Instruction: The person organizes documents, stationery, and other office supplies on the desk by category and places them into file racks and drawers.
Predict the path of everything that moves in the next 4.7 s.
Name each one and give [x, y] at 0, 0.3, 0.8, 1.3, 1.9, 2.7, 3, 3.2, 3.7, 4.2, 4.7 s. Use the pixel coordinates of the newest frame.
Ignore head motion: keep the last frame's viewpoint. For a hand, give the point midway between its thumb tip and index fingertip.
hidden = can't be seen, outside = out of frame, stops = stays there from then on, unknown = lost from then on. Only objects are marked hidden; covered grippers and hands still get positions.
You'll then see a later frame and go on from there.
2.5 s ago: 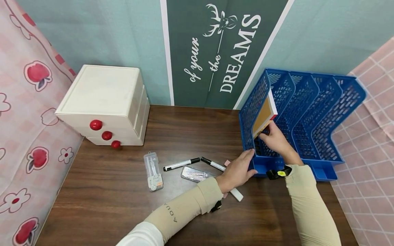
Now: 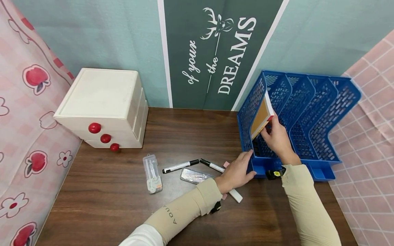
left hand: [260, 162] [260, 162] [260, 161] [259, 161] [257, 164] [230, 158] [217, 155] [205, 153] [166, 148] [127, 147] [90, 135]
right hand: [272, 117] [272, 117] [271, 119] [274, 119] [279, 124] [285, 129] [286, 132] [283, 136] [266, 160] [258, 174] [258, 175]

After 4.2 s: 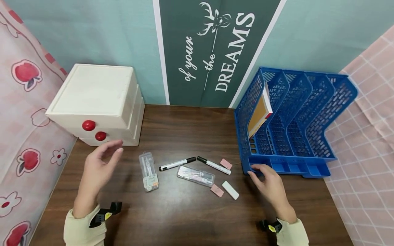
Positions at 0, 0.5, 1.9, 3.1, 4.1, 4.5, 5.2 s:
cream drawer with red knob: [89, 122] [89, 122] [88, 123] [82, 130] [80, 139] stops
left hand: [123, 146] [84, 134] [89, 124] [83, 142] [77, 162] [77, 164] [63, 160]

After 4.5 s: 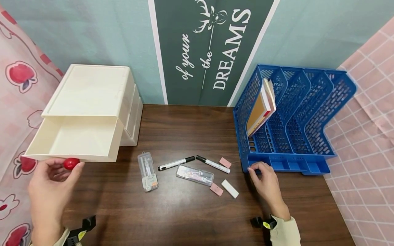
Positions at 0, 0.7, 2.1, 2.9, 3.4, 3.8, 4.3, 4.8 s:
left hand: [74, 165] [58, 161] [148, 175] [152, 168] [153, 167] [152, 166] stops

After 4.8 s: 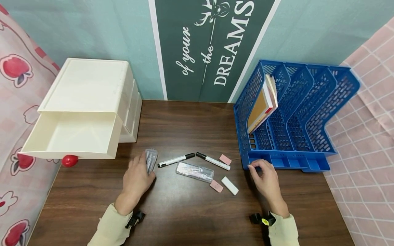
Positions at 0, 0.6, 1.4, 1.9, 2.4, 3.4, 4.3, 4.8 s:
clear compass case with label: [150, 164] [155, 161] [145, 160] [139, 160] [110, 149] [78, 136] [87, 128] [89, 126]
left hand: [149, 163] [153, 163] [146, 162] [140, 161] [111, 150] [76, 137] [93, 126] [96, 121]

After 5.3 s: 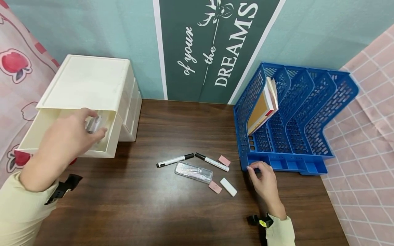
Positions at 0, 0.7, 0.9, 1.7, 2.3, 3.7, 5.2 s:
clear compass case with label: [94, 127] [100, 128] [101, 128] [104, 133] stops
left hand: [102, 123] [107, 126] [107, 127] [110, 123] [110, 120] [194, 180] [202, 174]

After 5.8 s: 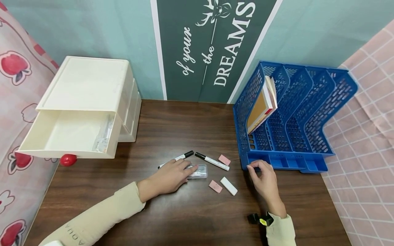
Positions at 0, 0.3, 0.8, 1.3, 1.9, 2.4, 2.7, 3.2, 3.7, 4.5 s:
clear case with pink compass: [191, 172] [188, 170] [177, 165] [139, 147] [80, 145] [53, 139] [59, 140] [71, 130] [77, 126] [90, 130]
left hand: [197, 174] [192, 173] [179, 168] [144, 151] [87, 141] [58, 138] [64, 138] [70, 132] [81, 126] [93, 132]

